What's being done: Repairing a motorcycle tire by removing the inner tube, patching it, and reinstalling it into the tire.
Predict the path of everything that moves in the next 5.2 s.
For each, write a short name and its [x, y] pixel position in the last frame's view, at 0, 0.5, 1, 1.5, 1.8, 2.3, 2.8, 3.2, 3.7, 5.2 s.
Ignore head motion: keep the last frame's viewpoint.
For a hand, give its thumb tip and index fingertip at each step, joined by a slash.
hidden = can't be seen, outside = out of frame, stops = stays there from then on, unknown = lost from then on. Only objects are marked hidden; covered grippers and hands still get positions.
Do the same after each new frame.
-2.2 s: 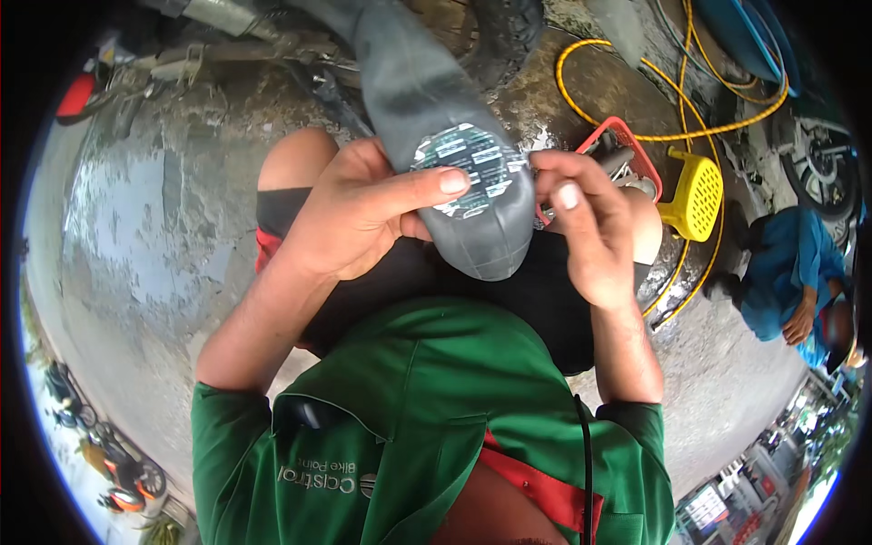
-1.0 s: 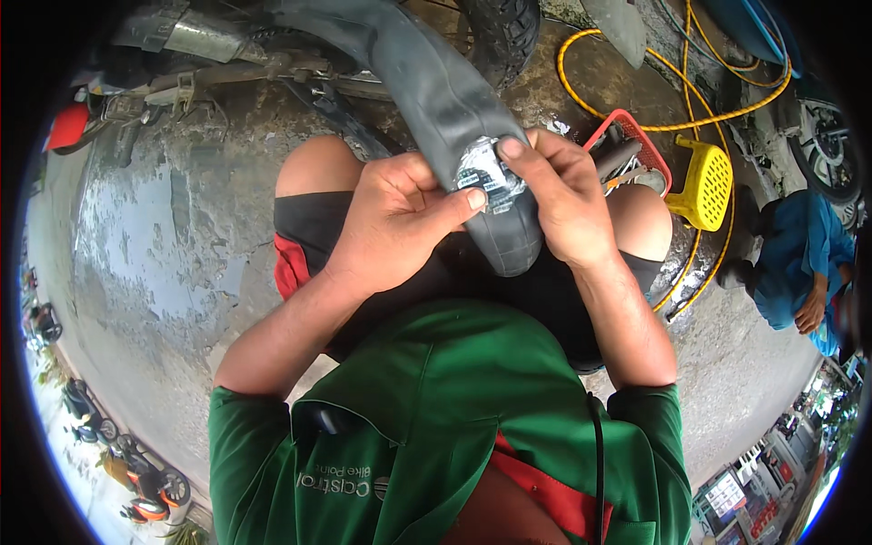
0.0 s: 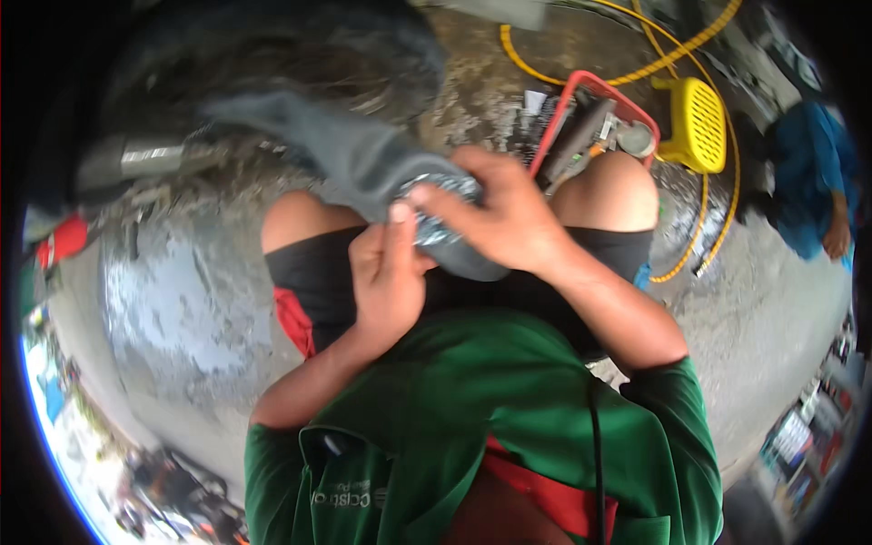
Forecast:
gray rubber inner tube with foil patch: [402, 184] [377, 214] [386, 180] [404, 183] [366, 207] [330, 206] [337, 164] [358, 165] [338, 157] [340, 143]
short brown-gray pipe: [579, 136] [579, 136] [564, 127] [549, 119] [451, 178] [416, 180] [394, 153] [392, 179] [400, 142] [397, 135]
left hand: [401, 212]/[431, 217] [356, 211]/[387, 211] [443, 237]/[464, 231] [477, 255]/[480, 221] [472, 273]/[465, 218] [370, 218]/[236, 169] [359, 204]/[318, 171] [360, 202]/[338, 167] [359, 199]/[332, 164] [370, 181]/[336, 166]
right hand: [429, 200]/[443, 186] [646, 96]/[640, 89] [605, 107]/[606, 103] [614, 92]/[603, 81] [501, 102]/[463, 138] [495, 86]/[439, 125] [400, 355]/[393, 139] [356, 326]/[378, 75] [397, 403]/[353, 174] [398, 354]/[377, 127]

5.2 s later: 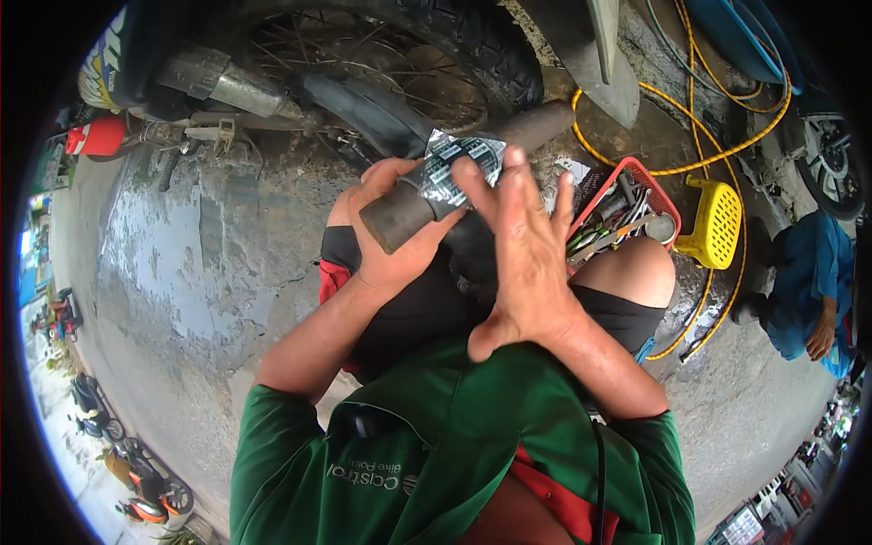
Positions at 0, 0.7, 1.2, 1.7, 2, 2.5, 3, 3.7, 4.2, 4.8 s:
gray rubber inner tube with foil patch: [443, 161] [422, 155] [416, 178] [423, 198] [387, 196] [396, 201] [407, 187] [438, 168] [412, 158] [413, 151]
short brown-gray pipe: [474, 170] [463, 163] [440, 179] [464, 180] [430, 182] [437, 194] [449, 188] [459, 169] [450, 155] [444, 148]
metal tire lever: [609, 238] [609, 238] [609, 238] [609, 238] [609, 238] [609, 231] [642, 264] [686, 239] [535, 220] [537, 207]
left hand: [457, 204]/[434, 179] [463, 195]/[438, 175] [434, 208]/[406, 178] [426, 200]/[418, 181] [400, 214]/[378, 177] [409, 228]/[385, 188] [423, 211]/[398, 176] [458, 203]/[450, 169] [447, 184]/[436, 155] [447, 179]/[438, 152]
right hand: [455, 360]/[511, 166] [452, 330]/[487, 169] [523, 246]/[566, 149] [614, 235]/[617, 236] [634, 229]/[637, 234] [628, 212]/[634, 219] [668, 253]/[669, 253] [648, 327]/[613, 318] [540, 311]/[552, 282] [555, 283]/[559, 271]

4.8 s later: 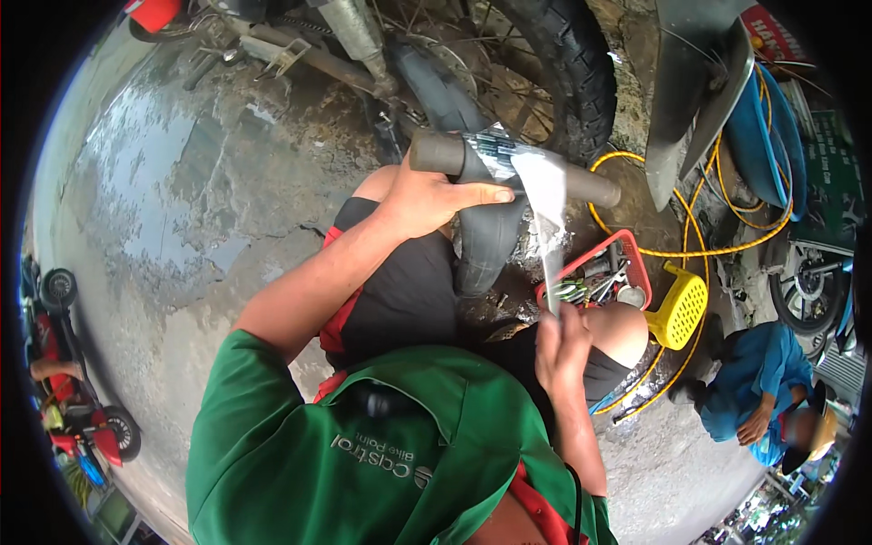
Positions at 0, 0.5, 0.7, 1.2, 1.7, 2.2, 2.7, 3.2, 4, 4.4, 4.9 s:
gray rubber inner tube with foil patch: [486, 158] [491, 162] [489, 158] [489, 162] [496, 176] [500, 175] [500, 173] [500, 171] [451, 144] [445, 145] [461, 156]
short brown-gray pipe: [515, 168] [515, 171] [515, 166] [514, 169] [523, 180] [522, 176] [521, 174] [521, 169] [499, 153] [484, 158] [505, 164]
metal tire lever: [549, 248] [621, 326] [551, 252] [535, 240] [634, 345] [628, 348] [584, 256] [550, 232] [601, 279] [583, 259] [560, 242]
left hand: [507, 195]/[507, 169] [502, 196]/[503, 171] [502, 192]/[500, 166] [501, 200]/[496, 148] [494, 200]/[501, 150] [493, 176]/[513, 142] [484, 171]/[508, 142] [483, 175]/[510, 139] [451, 140]/[465, 118] [442, 140]/[452, 117] [461, 154]/[471, 131]
right hand: [553, 318]/[554, 310] [552, 335]/[547, 323] [537, 319]/[539, 320] [535, 312]/[543, 318] [550, 340]/[545, 340] [556, 344]/[551, 348] [551, 327]/[548, 335] [539, 320]/[540, 329] [544, 333]/[543, 328] [530, 322]/[532, 321] [518, 323]/[522, 318]

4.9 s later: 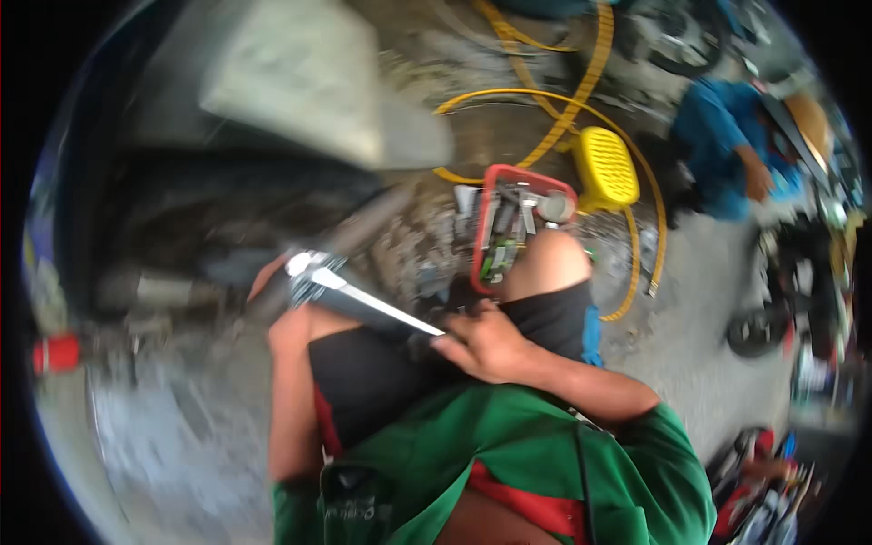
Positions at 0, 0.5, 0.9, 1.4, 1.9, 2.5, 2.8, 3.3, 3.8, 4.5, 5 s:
gray rubber inner tube with foil patch: [302, 279] [316, 262] [317, 254] [320, 243] [308, 251] [293, 252] [291, 253] [300, 247] [299, 245] [303, 247] [303, 252]
short brown-gray pipe: [334, 249] [331, 248] [333, 243] [332, 237] [321, 238] [312, 239] [314, 238] [317, 236] [319, 235] stops
metal tire lever: [371, 301] [497, 288] [372, 294] [370, 282] [478, 263] [398, 270] [372, 279] [418, 265] [391, 258] [431, 249] [455, 249]
left hand: [301, 278]/[291, 256] [315, 269]/[298, 243] [312, 260]/[300, 240] [326, 267]/[310, 250] [322, 267]/[306, 248] [310, 268]/[297, 248] [308, 263]/[297, 244] [310, 261]/[301, 244] stops
right hand: [444, 349]/[449, 340] [454, 347]/[459, 341] [439, 330]/[462, 327] [429, 326]/[449, 316] [433, 318]/[446, 313] [429, 330]/[440, 321] [430, 327]/[439, 316] [428, 333]/[439, 316] [433, 318]/[448, 311] [457, 314]/[462, 317] [448, 328]/[458, 328]

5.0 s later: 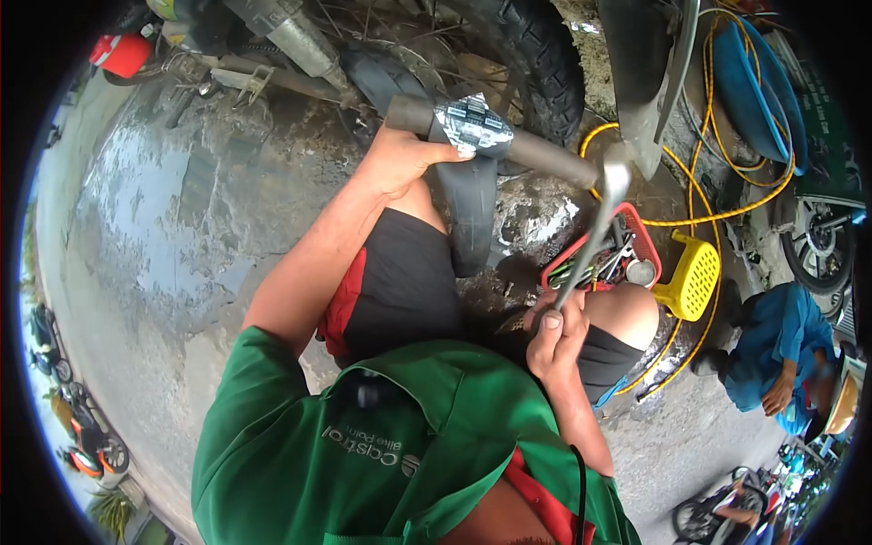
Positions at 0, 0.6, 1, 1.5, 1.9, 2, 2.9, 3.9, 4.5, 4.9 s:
gray rubber inner tube with foil patch: [466, 131] [464, 147] [470, 150] [469, 153] [479, 161] [474, 157] [471, 151] [459, 126] [453, 108] [454, 116]
short brown-gray pipe: [493, 138] [490, 150] [486, 149] [487, 153] [494, 159] [493, 157] [493, 149] [492, 134] [486, 118] [480, 122]
metal tire lever: [589, 243] [588, 252] [540, 220] [522, 225] [640, 345] [525, 225] [519, 228] [497, 207] [493, 202] [540, 229]
left hand: [466, 151]/[470, 128] [458, 154]/[462, 127] [460, 154]/[467, 125] [458, 158]/[468, 129] [460, 162]/[473, 135] [458, 160]/[471, 133] [464, 156]/[474, 130] [464, 156]/[464, 127] [458, 144]/[458, 114] [451, 146]/[449, 116]
right hand: [531, 298]/[534, 303] [565, 322]/[551, 318] [549, 298]/[541, 316] [542, 303]/[537, 321] [556, 334]/[544, 334] [545, 316]/[539, 322] [533, 305]/[537, 309] [514, 277]/[525, 287] [512, 276]/[522, 279] [516, 273]/[526, 276]

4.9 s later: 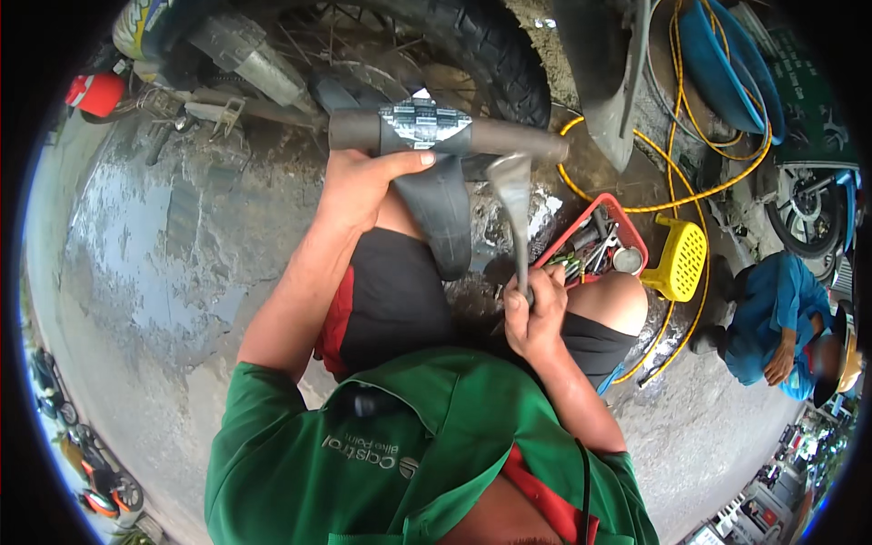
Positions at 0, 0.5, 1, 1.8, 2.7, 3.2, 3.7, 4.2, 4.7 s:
gray rubber inner tube with foil patch: [424, 131] [417, 157] [430, 167] [421, 142] [434, 165] [408, 167] [422, 210] [425, 233] [449, 203]
short brown-gray pipe: [450, 134] [442, 158] [450, 164] [446, 141] [452, 161] [432, 163] [454, 213] [466, 240] [490, 224]
metal tire lever: [519, 232] [566, 223] [559, 249] [496, 235] [500, 260] [520, 219] [640, 277] hidden hidden
small yellow plastic stool: [679, 259] [679, 259] [679, 259] [679, 259] [679, 259] [679, 259] [679, 259] [675, 255] [722, 348]
left hand: [423, 160]/[419, 131] [418, 178]/[411, 149] [423, 168]/[426, 145] [416, 159]/[413, 132] [419, 168]/[419, 145] [399, 170]/[401, 138] [417, 239]/[406, 185] [434, 275]/[421, 234] [462, 244]/[412, 145]
right hand: [500, 277]/[511, 279] [524, 288]/[524, 292] [527, 326]/[526, 323] [490, 299]/[497, 296] [497, 312]/[505, 309] [517, 308]/[523, 309] [636, 305]/[631, 318] [685, 283]/[674, 274] [743, 352]/[765, 353]

